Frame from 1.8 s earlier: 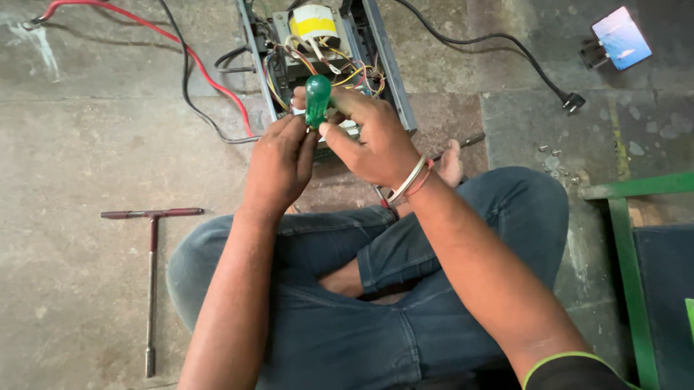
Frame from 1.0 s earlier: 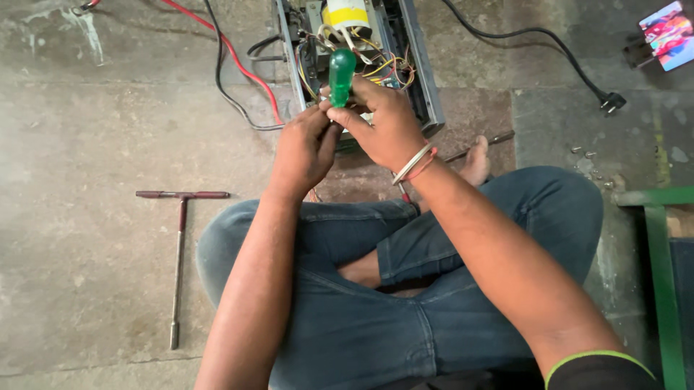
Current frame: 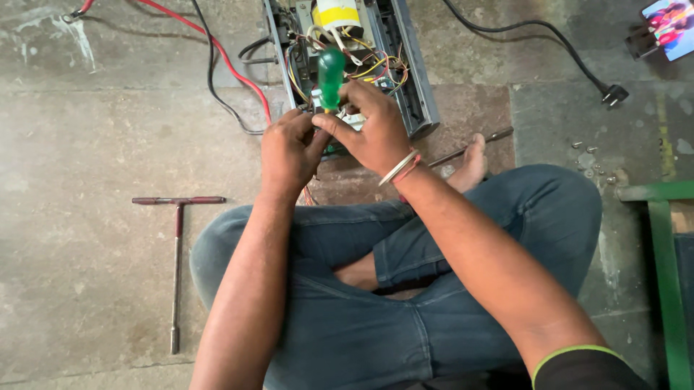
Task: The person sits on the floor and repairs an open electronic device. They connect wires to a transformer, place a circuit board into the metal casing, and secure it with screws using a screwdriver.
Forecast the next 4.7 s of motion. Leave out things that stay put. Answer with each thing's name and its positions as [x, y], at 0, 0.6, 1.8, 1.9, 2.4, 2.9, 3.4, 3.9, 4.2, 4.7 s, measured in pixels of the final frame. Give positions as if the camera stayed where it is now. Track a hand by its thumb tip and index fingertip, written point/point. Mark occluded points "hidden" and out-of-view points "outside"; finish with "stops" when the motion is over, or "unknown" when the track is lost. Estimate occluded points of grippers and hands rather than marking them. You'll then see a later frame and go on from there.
screwdriver with green handle and yellow shaft: [330, 92] [327, 95] [411, 87] [452, 92] [524, 77] [572, 64] [580, 66] [568, 71] [573, 64] [578, 57]
left hand: [326, 128]/[314, 131] [326, 132]/[315, 134] [294, 130]/[304, 114] [318, 132]/[333, 126] [384, 153]/[395, 146] [391, 148]/[392, 144] [385, 133]/[388, 127] [362, 119]/[367, 115] [369, 119]/[375, 113] [377, 121]/[384, 122]
right hand: [316, 118]/[332, 104] [315, 118]/[332, 104] [396, 106]/[390, 100] [430, 112]/[423, 107] [506, 87]/[499, 86] [560, 65]/[547, 72] [578, 60]/[560, 68] [526, 75]/[526, 67] [533, 69]/[529, 60] [515, 73]/[515, 63]

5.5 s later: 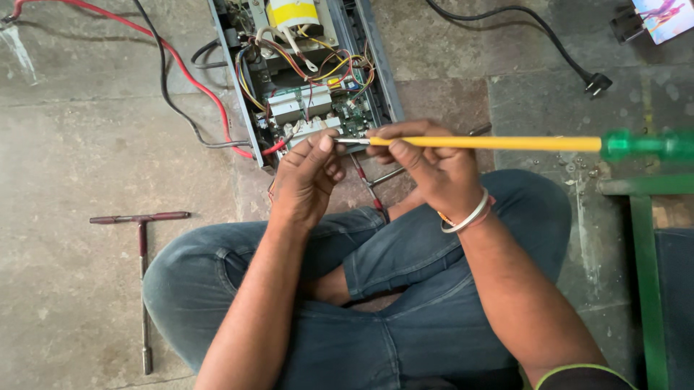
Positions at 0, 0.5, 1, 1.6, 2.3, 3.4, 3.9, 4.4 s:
screwdriver with green handle and yellow shaft: [553, 143] [478, 270] [468, 276] [473, 270] outside [373, 49] [377, 10] [392, 4]
left hand: [322, 141]/[332, 133] [327, 144]/[341, 140] [338, 150]/[345, 159] [339, 152]/[350, 156] [366, 160]/[379, 164] [318, 62]/[317, 60] [310, 57]/[311, 54] [320, 63]/[324, 55]
right hand: [397, 144]/[386, 132] [359, 198]/[352, 174] [353, 203]/[348, 172] [361, 179]/[354, 168] [346, 25]/[337, 26] [335, 66]/[333, 61] [337, 48]/[338, 47] [346, 47]/[353, 60]

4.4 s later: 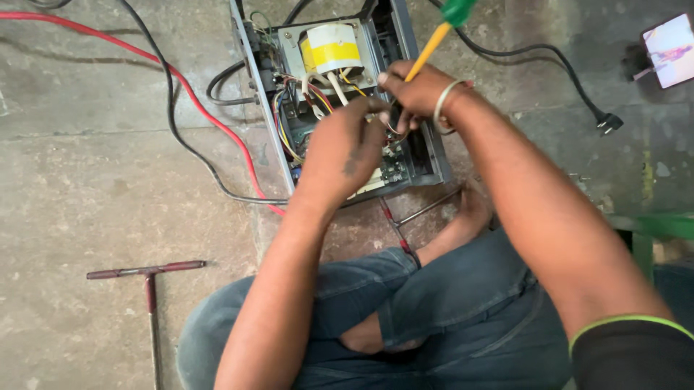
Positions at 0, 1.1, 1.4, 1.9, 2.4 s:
screwdriver with green handle and yellow shaft: [438, 37] [514, 59] [478, 47] [444, 61] [428, 72]
left hand: [382, 119]/[382, 107] [420, 126]/[409, 120] [399, 120]/[391, 117] [385, 121]/[374, 121] [371, 127]/[363, 126]
right hand: [381, 79]/[384, 90] [431, 84]/[433, 92] [447, 70]/[451, 73] [428, 79]/[426, 79] [410, 94]/[410, 92]

